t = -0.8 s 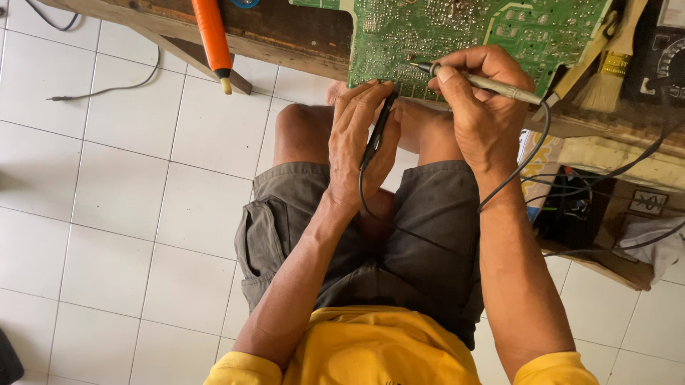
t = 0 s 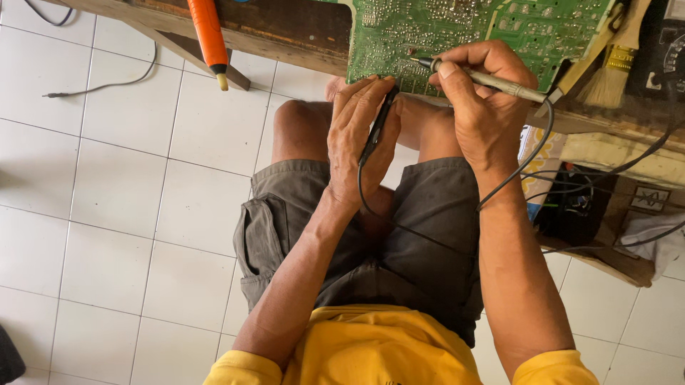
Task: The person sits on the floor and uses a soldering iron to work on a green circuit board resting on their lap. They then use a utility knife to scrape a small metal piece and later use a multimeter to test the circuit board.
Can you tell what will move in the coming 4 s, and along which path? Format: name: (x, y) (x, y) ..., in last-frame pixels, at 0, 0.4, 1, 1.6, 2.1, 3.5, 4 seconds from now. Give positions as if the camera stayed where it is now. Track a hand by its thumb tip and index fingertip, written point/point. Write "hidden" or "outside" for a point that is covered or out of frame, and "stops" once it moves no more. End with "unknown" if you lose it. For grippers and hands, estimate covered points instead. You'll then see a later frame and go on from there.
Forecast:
left hand: (397, 108)/(393, 87) (398, 110)/(393, 86) (397, 107)/(393, 87) (397, 109)/(395, 88) (398, 105)/(392, 88) (398, 103)/(391, 81) (400, 97)/(395, 73)

